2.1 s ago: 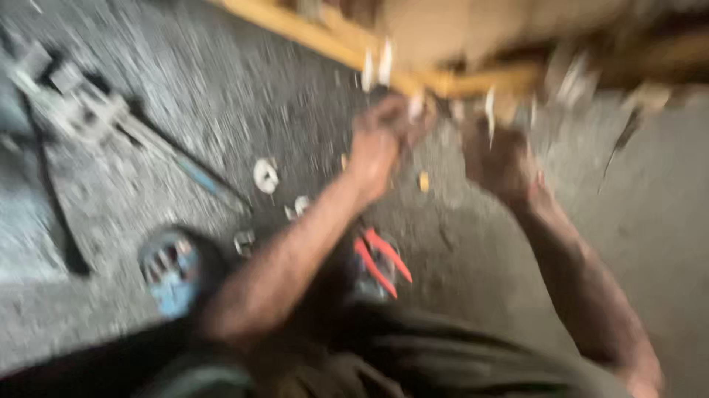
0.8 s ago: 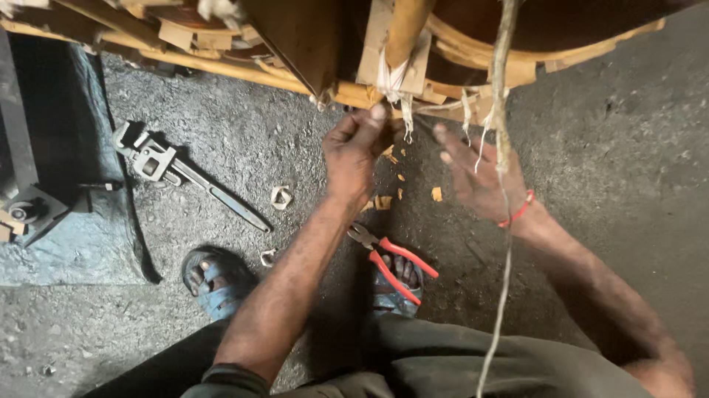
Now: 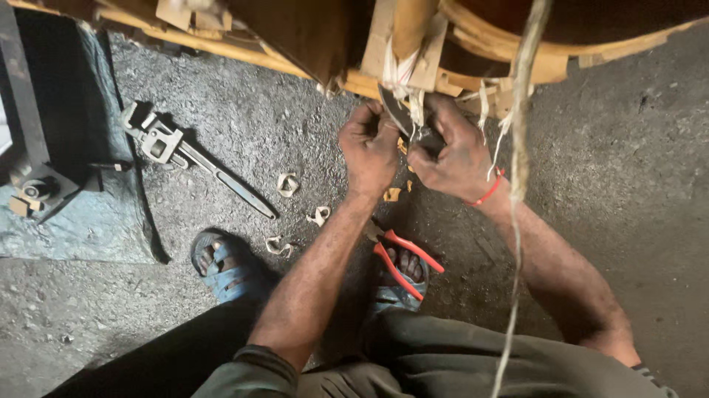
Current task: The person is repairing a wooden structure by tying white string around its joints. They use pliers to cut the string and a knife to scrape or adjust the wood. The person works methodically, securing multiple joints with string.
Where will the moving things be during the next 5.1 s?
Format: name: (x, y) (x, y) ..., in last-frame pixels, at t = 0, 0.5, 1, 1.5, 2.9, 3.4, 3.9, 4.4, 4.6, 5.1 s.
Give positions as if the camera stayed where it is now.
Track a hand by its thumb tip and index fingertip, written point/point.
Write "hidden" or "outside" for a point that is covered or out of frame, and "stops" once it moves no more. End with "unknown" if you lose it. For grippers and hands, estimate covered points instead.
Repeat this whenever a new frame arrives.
knife with dark handle: (417, 132) (435, 119) (441, 117) (432, 116) (424, 111) (424, 117) (428, 119) (424, 115) stops
left hand: (394, 107)/(397, 108) (395, 114)/(395, 111) (402, 104)/(406, 98) (392, 105)/(391, 102) (379, 106)/(381, 113) (375, 98)/(376, 94) (365, 91)/(376, 71) (378, 98)/(380, 124) (365, 114)/(368, 134) (381, 105)/(382, 104)
right hand: (417, 145)/(418, 90) (429, 140)/(438, 114) (427, 122)/(440, 107) (419, 136)/(429, 108) (411, 133)/(426, 101) (412, 136)/(430, 111) (411, 133)/(433, 88) (411, 135)/(431, 93) stops

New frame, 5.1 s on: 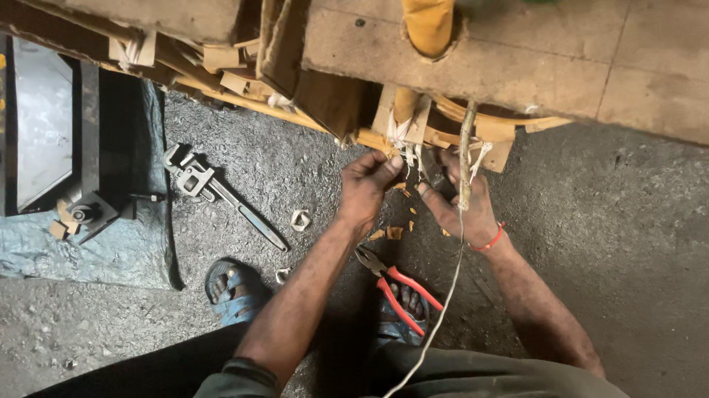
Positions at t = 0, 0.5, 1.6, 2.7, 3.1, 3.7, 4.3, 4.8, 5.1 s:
left hand: (398, 159)/(399, 158) (395, 145)/(395, 144) (392, 139)/(397, 135) (384, 146)/(381, 146) (369, 124)/(383, 117) (366, 149)/(378, 160) (376, 174)/(382, 169) (361, 169)/(360, 163) (364, 165)/(357, 145)
right hand: (423, 187)/(439, 151) (423, 185)/(439, 149) (423, 187)/(438, 151) (420, 186)/(435, 150) (420, 186)/(430, 146) (415, 186)/(422, 153) (419, 188)/(423, 166) (417, 188)/(423, 155) (416, 184)/(424, 147)

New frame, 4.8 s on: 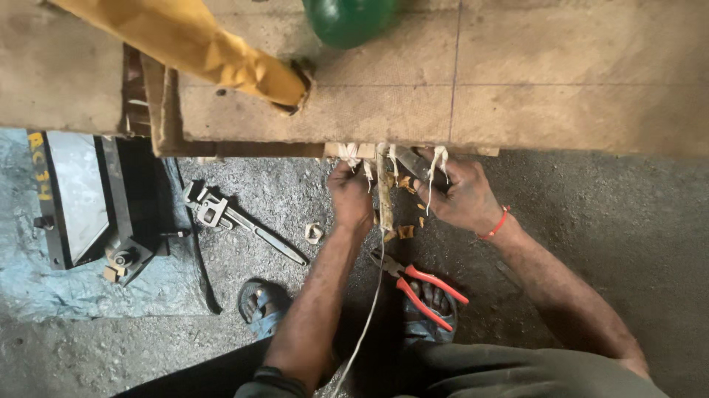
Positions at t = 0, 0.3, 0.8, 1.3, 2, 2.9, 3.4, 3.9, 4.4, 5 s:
knife with dark handle: (419, 166) (417, 162) (412, 159) (418, 160) (424, 192) (412, 218) (399, 220) (395, 214) (398, 207) (405, 190)
left hand: (366, 172)/(363, 167) (363, 170)/(353, 152) (349, 134)/(367, 131) (370, 169)/(376, 170) (370, 157)/(367, 141) (370, 139)/(374, 136) (373, 128)/(378, 116) (374, 130)/(381, 117) (369, 133)/(376, 126) (374, 132)/(376, 121)
right hand: (418, 184)/(417, 150) (416, 181)/(416, 143) (415, 178)/(412, 149) (418, 176)/(418, 149) (421, 209)/(421, 182) (413, 212)/(400, 203) (395, 202)/(383, 195) (394, 200)/(387, 193) (407, 194)/(380, 183) (390, 192)/(403, 162)

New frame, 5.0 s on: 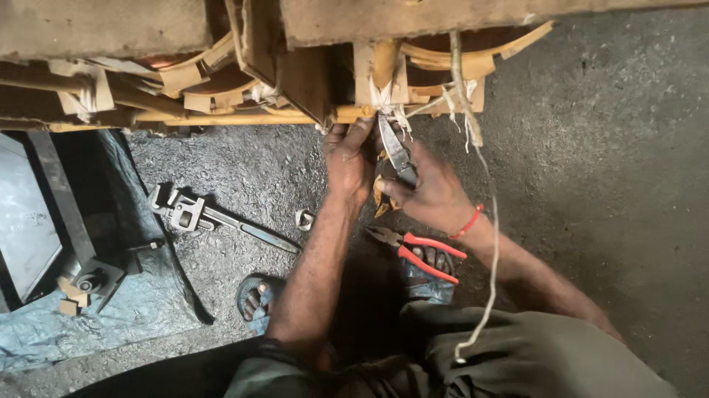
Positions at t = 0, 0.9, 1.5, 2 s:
knife with dark handle: (404, 169) (413, 217) (399, 224) (417, 228)
left hand: (364, 119)/(363, 109) (373, 120)/(394, 128) (377, 121)/(388, 127) (377, 133)/(382, 128)
right hand: (391, 173)/(398, 143) (411, 234)/(417, 202) (405, 256)/(412, 245) (423, 279)/(428, 272)

